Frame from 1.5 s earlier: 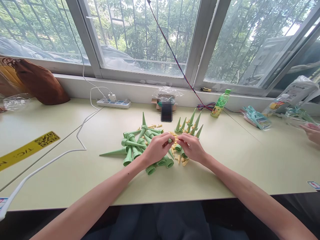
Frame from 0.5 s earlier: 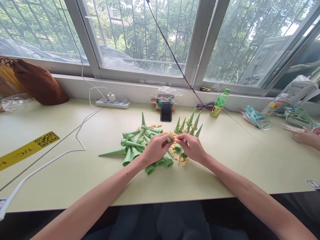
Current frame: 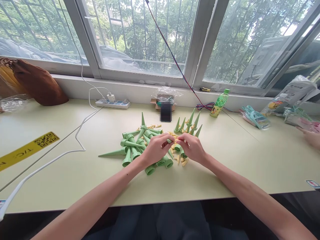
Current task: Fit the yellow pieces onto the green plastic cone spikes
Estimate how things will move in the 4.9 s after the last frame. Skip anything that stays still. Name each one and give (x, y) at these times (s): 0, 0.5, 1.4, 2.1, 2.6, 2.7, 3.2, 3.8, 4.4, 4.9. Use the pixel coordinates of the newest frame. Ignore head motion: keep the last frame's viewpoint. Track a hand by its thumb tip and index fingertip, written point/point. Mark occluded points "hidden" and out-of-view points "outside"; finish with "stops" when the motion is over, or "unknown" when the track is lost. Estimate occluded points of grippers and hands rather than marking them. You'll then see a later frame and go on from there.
green plastic cone spike: (169, 141) (170, 142) (170, 141) (170, 138) (173, 140) (175, 140) (177, 128) (168, 127) (169, 127) (170, 124)
small yellow plastic piece: (175, 140) (176, 140) (176, 140) (177, 137) (175, 140) (175, 141) (180, 127) hidden hidden hidden
left hand: (173, 143)/(176, 143) (173, 142)/(177, 143) (173, 143)/(176, 143) (172, 141)/(175, 137) (174, 145)/(179, 140) (175, 145)/(178, 139) (173, 144)/(176, 144) (175, 150)/(177, 154) (174, 148)/(176, 153) (173, 148)/(172, 155)
right hand: (178, 141)/(178, 143) (179, 141)/(179, 144) (178, 140)/(179, 144) (181, 137)/(181, 138) (176, 144)/(175, 143) (177, 143)/(176, 143) (180, 126)/(180, 126) (169, 121)/(169, 124) (171, 120)/(170, 121) (159, 130)/(161, 132)

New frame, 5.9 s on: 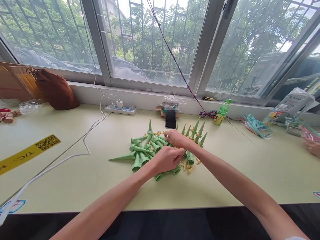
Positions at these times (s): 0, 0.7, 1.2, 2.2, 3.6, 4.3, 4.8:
green plastic cone spike: (163, 137) (168, 131) (175, 134) (170, 138) (167, 138) (169, 139) (171, 138)
left hand: (179, 155)/(178, 160) (181, 154)/(183, 158) (173, 135)/(172, 134) (175, 137)/(165, 144) (168, 131)/(165, 136) (173, 134)/(169, 139) (175, 136)/(171, 139)
right hand: (166, 139)/(166, 140) (173, 136)/(171, 132) (181, 141)/(179, 138) (172, 153)/(173, 141) (181, 141)/(179, 140) (176, 148)/(177, 147) (176, 149)/(179, 148)

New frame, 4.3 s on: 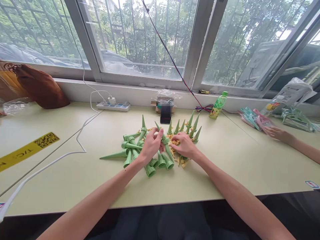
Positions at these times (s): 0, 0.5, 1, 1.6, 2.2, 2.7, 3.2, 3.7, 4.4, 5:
green plastic cone spike: (162, 135) (163, 134) (164, 134) (164, 135) (164, 134) (164, 134) (165, 134) (166, 134) stops
small yellow plastic piece: hidden hidden (170, 144) (174, 135) (170, 137) stops
left hand: (166, 130)/(162, 135) (168, 132)/(164, 135) (169, 134)/(164, 137) (168, 132)/(165, 136) (167, 132)/(164, 137) (168, 133)/(164, 137) (170, 136)/(165, 138) (171, 136)/(168, 138) (175, 143)/(171, 132) (173, 143)/(172, 132)
right hand: (171, 144)/(172, 143) (171, 144)/(174, 144) (170, 144)/(173, 145) (174, 134)/(175, 137) (171, 138)/(172, 138) (172, 138)/(172, 138) (172, 139)/(172, 140) (174, 136)/(173, 140) (174, 138)/(173, 143) (173, 138)/(172, 142)

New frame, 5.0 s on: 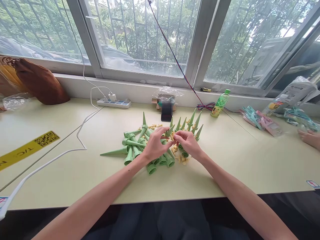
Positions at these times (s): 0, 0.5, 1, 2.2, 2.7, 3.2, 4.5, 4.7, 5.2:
left hand: (174, 141)/(173, 130) (174, 141)/(173, 129) (174, 141)/(172, 129) (168, 133)/(168, 128) (167, 130)/(167, 129) (173, 135)/(171, 132) (173, 138)/(175, 132) (172, 135)/(171, 129) (171, 133)/(169, 129)
right hand: (174, 135)/(173, 140) (174, 134)/(173, 139) (174, 134)/(174, 140) (179, 130)/(177, 133) (179, 131)/(175, 134) (177, 133)/(173, 134) (176, 132)/(178, 135) (176, 132)/(175, 134) (174, 135)/(173, 137)

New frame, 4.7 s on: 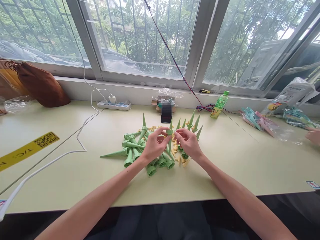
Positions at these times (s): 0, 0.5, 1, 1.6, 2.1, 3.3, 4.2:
left hand: (172, 137)/(171, 131) (171, 135)/(169, 130) (171, 136)/(171, 130) (171, 133)/(167, 125) (165, 127)/(167, 144) (173, 138)/(173, 139) (172, 139)/(176, 136)
right hand: (175, 134)/(175, 135) (174, 137)/(173, 139) (174, 136)/(176, 144) (175, 134)/(177, 141) (174, 137)/(173, 141) (177, 134)/(180, 141) (178, 133)/(182, 142)

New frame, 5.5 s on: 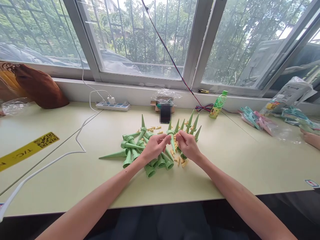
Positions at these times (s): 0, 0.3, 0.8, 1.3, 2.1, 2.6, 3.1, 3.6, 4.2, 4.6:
green plastic cone spike: (171, 139) (172, 140) (171, 135) (172, 132) (171, 132) (168, 137) (169, 139) (170, 136) (171, 135) (175, 130)
left hand: (171, 138)/(168, 147) (172, 140)/(167, 144) (173, 141)/(173, 134) (171, 137)/(170, 130) (168, 133)/(169, 135) (166, 129)/(171, 146) (169, 132)/(171, 147) (173, 139)/(167, 147) (172, 142)/(174, 137) (170, 135)/(170, 133)

